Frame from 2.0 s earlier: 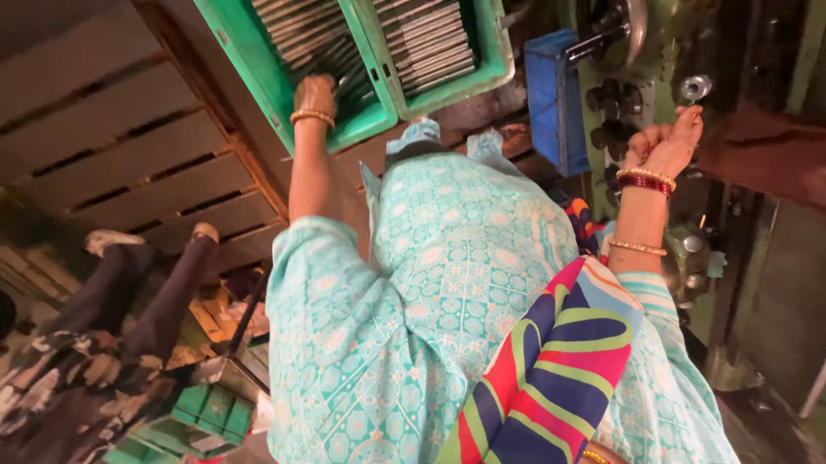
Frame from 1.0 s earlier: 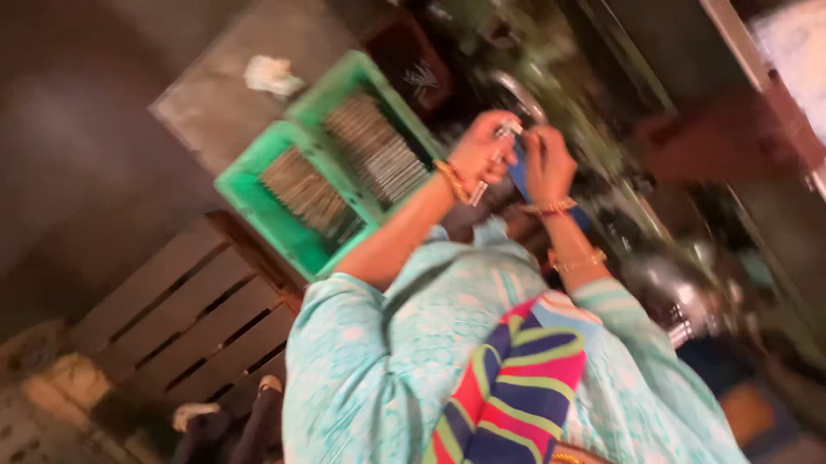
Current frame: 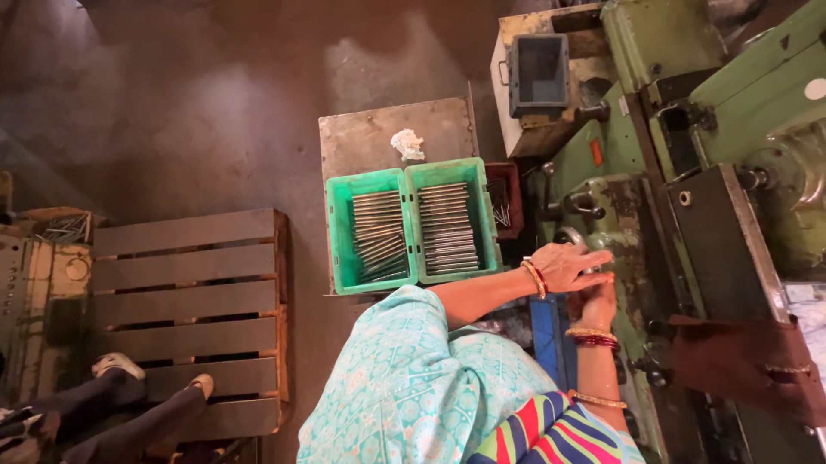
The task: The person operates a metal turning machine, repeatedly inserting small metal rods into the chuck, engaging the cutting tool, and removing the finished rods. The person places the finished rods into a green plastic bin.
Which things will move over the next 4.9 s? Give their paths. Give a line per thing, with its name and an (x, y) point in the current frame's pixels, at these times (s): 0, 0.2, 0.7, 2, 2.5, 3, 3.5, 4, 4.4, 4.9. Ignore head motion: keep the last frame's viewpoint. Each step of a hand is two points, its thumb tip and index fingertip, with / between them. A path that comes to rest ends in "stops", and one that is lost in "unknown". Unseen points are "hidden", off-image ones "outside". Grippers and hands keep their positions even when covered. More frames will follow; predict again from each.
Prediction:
steel rod: (563, 263) (555, 260) (519, 266) outside outside outside outside outside (813, 318) (804, 319)
steel rod: hidden hidden hidden outside outside outside outside (816, 314) (787, 319) (778, 321)
metal ring clamp (lathe dog): (595, 268) (591, 273) (549, 282) outside outside outside outside outside (810, 282) (801, 284)
left hand: (604, 279)/(604, 259) (599, 277)/(587, 267) (564, 287)/(549, 278) outside outside outside outside outside outside/(820, 295) (825, 296)/(812, 299)
right hand: (614, 273)/(594, 272) (594, 280)/(569, 289) (580, 303)/(571, 312) outside outside outside outside outside outside outside

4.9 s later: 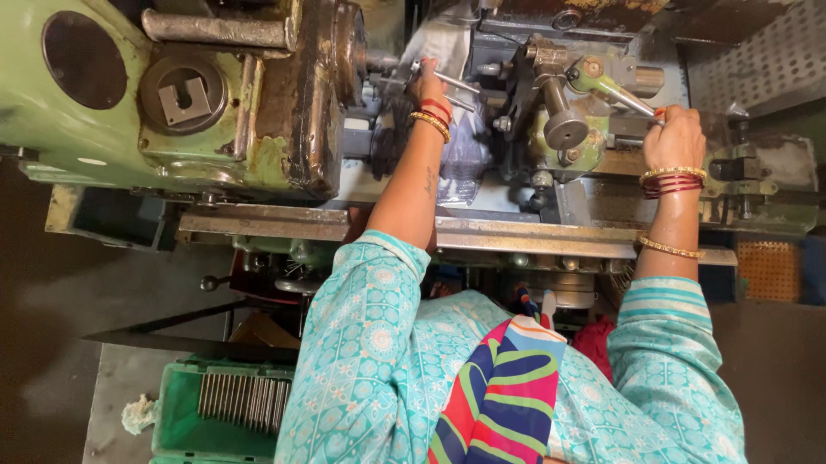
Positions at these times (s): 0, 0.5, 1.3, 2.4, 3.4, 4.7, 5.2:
steel rod: (448, 79) (442, 71) (448, 66) (438, 56) hidden hidden hidden
steel rod: (447, 98) (441, 91) (445, 91) (450, 85) (238, 340) (271, 342) (275, 376)
metal ring clamp (lathe dog): (414, 67) (406, 63) (410, 57) (399, 54) hidden hidden hidden
metal ring clamp (lathe dog): hidden hidden hidden hidden (251, 327) (279, 319) (348, 224)
tailstock lever with black knob: (623, 95) (623, 96) (629, 93) (610, 123) stops
left hand: (430, 53)/(434, 59) (416, 48)/(423, 51) (419, 43)/(427, 45) (464, 90)/(456, 87) (253, 326)/(235, 325) (279, 327)/(259, 320) (288, 364)/(285, 360)
right hand: (660, 126)/(664, 117) (661, 127)/(663, 116) (670, 119)/(670, 111) (819, 238)/(815, 225) (322, 307)/(326, 306) (299, 306)/(296, 310) (362, 233)/(366, 231)

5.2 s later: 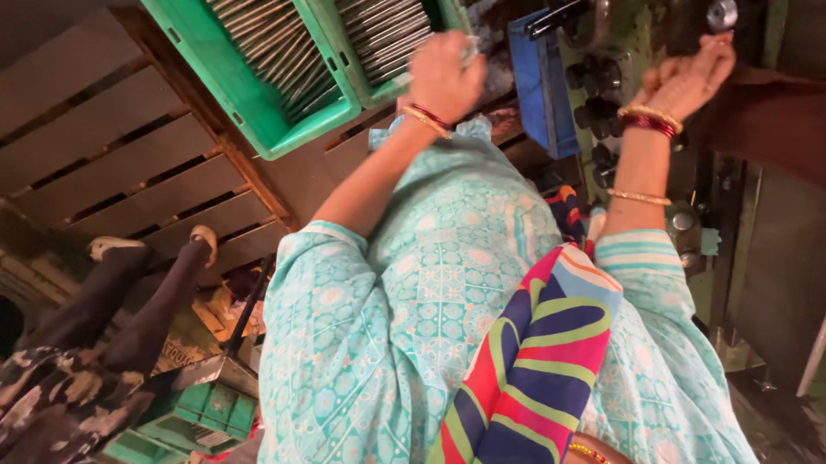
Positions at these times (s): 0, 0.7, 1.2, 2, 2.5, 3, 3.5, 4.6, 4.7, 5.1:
steel rod: hidden (281, 70) (328, 22) (678, 144) (767, 160) (787, 168) (822, 140) outside outside outside
metal ring clamp (lathe dog): (721, 15) (686, 66) outside (656, 58) (657, 56) (640, 76) (679, 52) outside outside outside
small hex key: (719, 36) (683, 83) (673, 79) (652, 72) (679, 109) (705, 144) (730, 177) hidden hidden hidden
left hand: (487, 64)/(471, 50) (285, 84)/(286, 76) outside (635, 48)/(643, 37) (671, 76)/(681, 47) (675, 91)/(656, 78) (700, 50)/(665, 47) outside outside outside
right hand: (719, 45)/(714, 46) (682, 88)/(677, 92) (657, 10)/(651, 16) (646, 81)/(654, 79) (643, 53)/(617, 60) (630, 66)/(596, 89) (726, 174)/(705, 179) outside outside outside

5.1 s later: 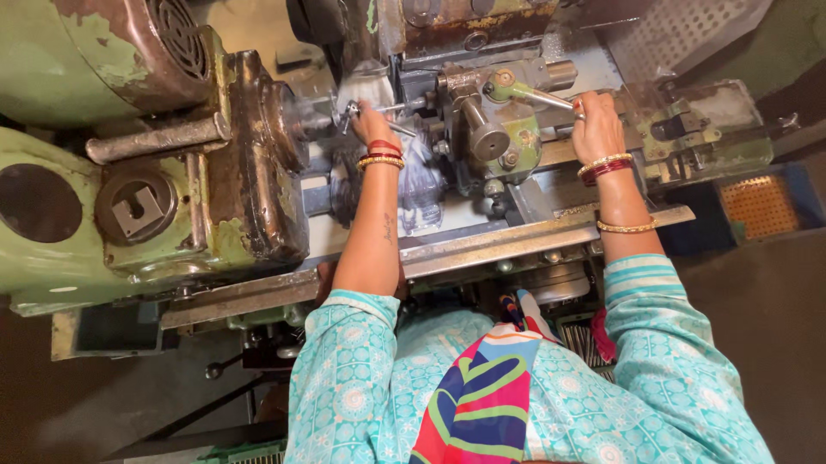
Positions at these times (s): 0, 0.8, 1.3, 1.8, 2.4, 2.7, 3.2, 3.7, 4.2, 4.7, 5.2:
steel rod: (387, 110) (384, 115) (385, 115) (383, 121) (389, 138) (388, 133) (368, 130) (388, 141) (191, 383) (265, 419) outside
metal ring clamp (lathe dog): (341, 119) (343, 126) (343, 129) (345, 136) (353, 142) hidden hidden hidden hidden (277, 396) (248, 446)
metal ring clamp (lathe dog): (354, 110) (351, 113) (351, 115) (355, 111) (350, 122) (349, 120) (342, 129) (333, 141) hidden hidden hidden
left hand: (358, 100)/(363, 103) (357, 104)/(361, 110) (356, 106)/(362, 109) (361, 102)/(368, 108) (352, 111)/(362, 111) (347, 106)/(362, 103) (352, 103)/(360, 107) (399, 155)/(371, 137) (191, 365)/(190, 368) (279, 398)/(262, 396) (265, 441)/(246, 436)
right hand: (583, 111)/(579, 104) (580, 117)/(575, 109) (580, 120)/(574, 112) (574, 115)/(571, 119) (590, 117)/(587, 109) (584, 122)/(582, 118) (675, 135)/(674, 106) (596, 242)/(609, 225) (496, 302)/(494, 298) (303, 364)/(304, 369) (289, 414)/(287, 419)

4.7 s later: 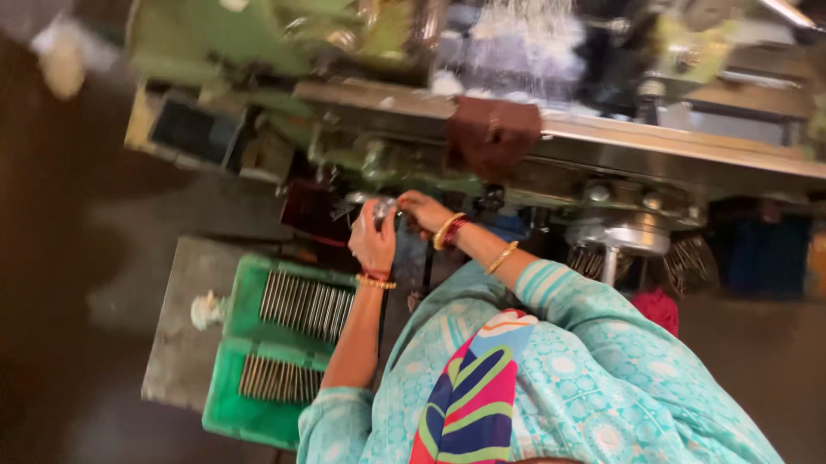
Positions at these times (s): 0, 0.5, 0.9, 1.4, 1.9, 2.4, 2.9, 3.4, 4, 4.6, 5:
steel rod: (374, 219) (326, 262) (338, 291) (310, 324) hidden hidden hidden hidden hidden hidden hidden
steel rod: hidden hidden hidden hidden (325, 385) (295, 379) (352, 272) (391, 249) (403, 226) (398, 239) (332, 252)
metal ring clamp (lathe dog): (383, 209) (356, 234) (443, 187) (490, 177) (493, 185) (478, 188) (376, 201) (396, 210) (422, 211) (411, 229) (337, 244)
small hex key: hidden hidden hidden (499, 186) (503, 193) hidden hidden hidden hidden hidden (467, 223)
left hand: (392, 207)/(377, 199) (362, 243)/(348, 231) (355, 279)/(342, 279) (324, 319)/(309, 313) (338, 390)/(324, 388) (293, 380)/(294, 377) (351, 243)/(350, 226) (394, 216)/(394, 206) (429, 221)/(418, 203) (424, 224)/(401, 231) (355, 227)/(342, 243)
right hand: (401, 201)/(399, 207) (381, 235)/(377, 239) (456, 195)/(457, 199) (505, 182)/(504, 191) (505, 188)/(506, 197) (488, 192)/(490, 200) (395, 208)/(394, 220) (416, 214)/(416, 213) (428, 205)/(439, 232) (438, 210)/(436, 235) (458, 222)/(459, 233)

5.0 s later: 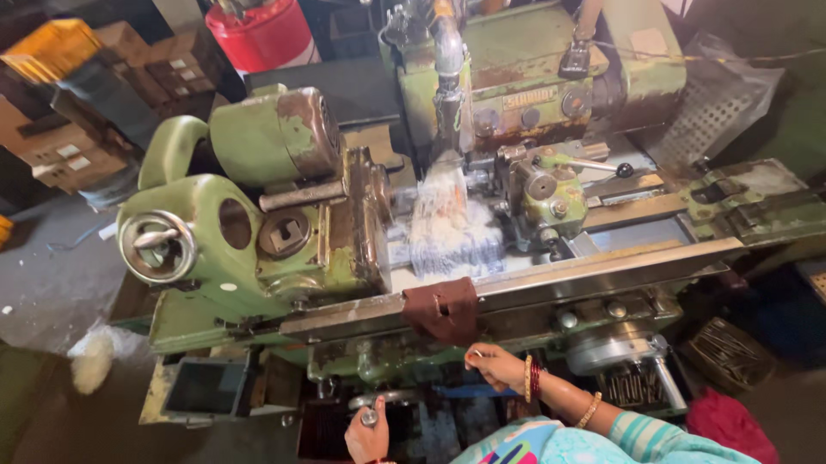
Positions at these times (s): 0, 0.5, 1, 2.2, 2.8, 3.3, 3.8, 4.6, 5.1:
steel rod: hidden (431, 206) (431, 206) (431, 206) (431, 206) (437, 224) (439, 220) (437, 237) (438, 241)
steel rod: (366, 427) (377, 415) (372, 408) (374, 407) (362, 306) (445, 239) (449, 231) (436, 228) (440, 230)
metal ring clamp (lathe dog): (369, 416) (382, 401) (376, 397) (380, 396) (362, 298) (419, 223) (423, 219) (410, 228) (412, 232)
metal ring clamp (lathe dog): hidden (402, 211) (402, 211) (402, 211) (402, 211) (407, 229) (410, 226) hidden hidden
small hex key: (476, 354) (475, 343) (493, 322) (499, 325) (552, 248) hidden hidden hidden hidden
tailstock lever with black knob: (591, 164) (591, 164) (591, 164) (591, 164) (591, 164) (553, 199) (549, 193) stops
left hand: (381, 394)/(374, 414) (394, 383)/(379, 406) (389, 378)/(374, 398) (391, 379)/(377, 399) (383, 273)/(379, 292) (427, 217)/(433, 220) (432, 211)/(437, 217) (414, 219)/(419, 224) (414, 221)/(420, 223)
right hand: (468, 356)/(473, 366) (472, 350)/(471, 361) (492, 329)/(490, 339) (496, 329)/(494, 340) (554, 254)/(553, 255) (607, 205)/(600, 201) (602, 214)/(596, 210) stops

